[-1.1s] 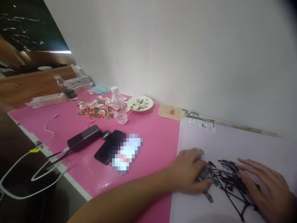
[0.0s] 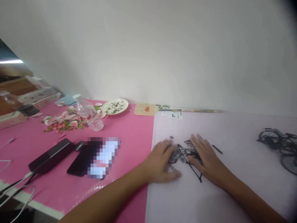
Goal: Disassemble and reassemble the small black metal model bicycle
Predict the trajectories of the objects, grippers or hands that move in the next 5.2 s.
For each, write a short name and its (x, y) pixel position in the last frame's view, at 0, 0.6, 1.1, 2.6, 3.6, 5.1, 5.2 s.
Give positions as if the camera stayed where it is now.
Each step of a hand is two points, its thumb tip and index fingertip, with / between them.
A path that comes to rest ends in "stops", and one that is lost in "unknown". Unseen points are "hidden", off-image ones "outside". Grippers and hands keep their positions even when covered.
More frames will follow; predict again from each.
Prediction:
black model bicycle frame: (194, 164) (192, 163) (192, 159) (193, 155) (200, 156) (196, 153) (195, 154)
left hand: (181, 179)/(178, 146) (180, 180)/(178, 147) (180, 179)/(179, 149) (176, 166)/(174, 145) (175, 166)/(176, 148) (174, 162)/(174, 144) (175, 162)/(174, 144)
right hand: (188, 155)/(189, 137) (185, 163)/(185, 141) (186, 161)/(183, 146) (188, 159)/(188, 143) (194, 152)/(191, 148) (190, 154)/(191, 144) (188, 156)/(189, 145)

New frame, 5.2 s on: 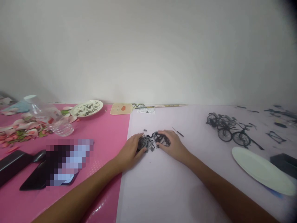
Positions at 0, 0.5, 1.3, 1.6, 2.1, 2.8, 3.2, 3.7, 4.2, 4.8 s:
black model bicycle frame: (163, 139) (167, 136) (169, 129) (172, 130) (171, 133) (175, 131) hidden hidden hidden hidden
spoked model bicycle wheel: hidden (141, 139) (141, 139) (141, 139) (141, 139) (144, 134) (143, 134) (143, 134) (148, 137) (145, 133)
curved black fender with stay: hidden hidden (132, 139) (134, 150) (135, 151) hidden hidden hidden hidden (135, 161)
left hand: (146, 149)/(145, 134) (136, 135)/(135, 128) (140, 140)/(132, 125) (139, 138)/(128, 124) (138, 139)/(135, 130) (144, 150)/(146, 136) (142, 147)/(143, 134) (142, 148)/(142, 134) (144, 154)/(147, 136) (144, 153)/(147, 139)
right hand: (158, 142)/(158, 133) (162, 135)/(165, 127) (170, 128)/(170, 126) (171, 129)/(170, 129) (165, 136)/(163, 131) (161, 139)/(156, 135) (164, 138)/(161, 133) (164, 137)/(161, 136) (167, 132)/(164, 134) (167, 134)/(163, 135)

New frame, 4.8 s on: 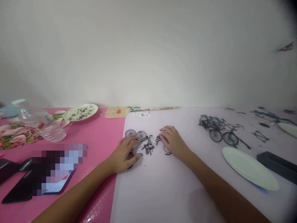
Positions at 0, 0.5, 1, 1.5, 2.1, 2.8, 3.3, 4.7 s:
spoked model bicycle wheel: (130, 134) (130, 134) (130, 134) (130, 134) (125, 135) (145, 155) (140, 151) (141, 148)
curved black model fender: hidden hidden hidden hidden hidden (160, 134) (152, 135) (144, 142)
curved black fender with stay: (130, 165) (132, 163) (138, 154) (138, 153) (138, 153) hidden hidden hidden
left hand: (139, 156)/(142, 142) (136, 153)/(139, 142) (135, 150)/(137, 145) (133, 144)/(131, 135) (125, 138)/(126, 135) (145, 152)/(147, 153) (142, 149)/(143, 148) (139, 147)/(141, 144)
right hand: (162, 136)/(158, 137) (163, 136)/(160, 137) (160, 137)/(158, 139) (160, 138)/(158, 140) (159, 138)/(157, 140) (160, 134)/(158, 135) (158, 135)/(158, 134) (151, 144)/(151, 142)

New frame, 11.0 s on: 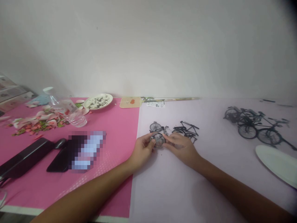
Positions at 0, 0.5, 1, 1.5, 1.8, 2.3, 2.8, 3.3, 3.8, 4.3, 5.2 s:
spoked model bicycle wheel: (158, 140) (159, 141) (159, 142) (161, 143) (160, 142) (156, 139) (152, 135) (154, 136) (154, 137) (158, 142) (158, 144)
curved black model fender: (159, 133) (159, 134) (159, 135) (161, 135) (160, 134) (156, 132) (151, 129) (154, 130) (151, 130) (147, 128) (147, 128)
curved black model fender: hidden hidden hidden hidden (176, 132) (176, 132) (175, 133) (174, 133) (162, 135) (158, 135) (158, 137)
left hand: (158, 138)/(160, 133) (159, 139)/(160, 134) (159, 140)/(161, 135) (160, 141)/(162, 134) (159, 139)/(159, 131) (156, 136)/(152, 133) (151, 132)/(151, 128) (155, 133)/(155, 128) (154, 132)/(152, 129) (160, 141)/(160, 133) (159, 143)/(161, 135)
right hand: (164, 143)/(161, 135) (165, 144)/(161, 136) (165, 143)/(161, 136) (167, 140)/(159, 135) (182, 129)/(179, 127) (180, 132)/(180, 127) (180, 131)/(178, 129) (176, 129)/(173, 129) (165, 136)/(165, 135) (164, 138)/(165, 135) (165, 141)/(164, 140)

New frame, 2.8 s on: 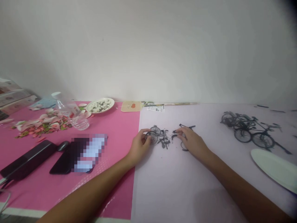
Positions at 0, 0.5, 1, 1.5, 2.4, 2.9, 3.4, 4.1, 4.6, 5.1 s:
spoked model bicycle wheel: (152, 138) (155, 139) (154, 140) (158, 144) (158, 146) (158, 147) (157, 142) (157, 143) (157, 144) (158, 146)
curved black model fender: (174, 136) (173, 137) (162, 138) (158, 138) (158, 140) (158, 140) (157, 135) (157, 136) (158, 138) (158, 139)
left hand: (152, 136)/(151, 131) (155, 136)/(155, 132) (154, 135)/(153, 132) (160, 144)/(160, 136) (159, 146)/(161, 138) (159, 146)/(160, 138) (159, 141)/(158, 136) (158, 142)/(158, 135) stops
right hand: (179, 135)/(177, 133) (175, 133)/(172, 132) (164, 139)/(165, 139) (164, 141)/(165, 138) (165, 144)/(164, 143) (165, 144)/(162, 142) (164, 144)/(163, 136) (165, 144)/(161, 140) (164, 145)/(160, 140) (165, 145)/(160, 143)

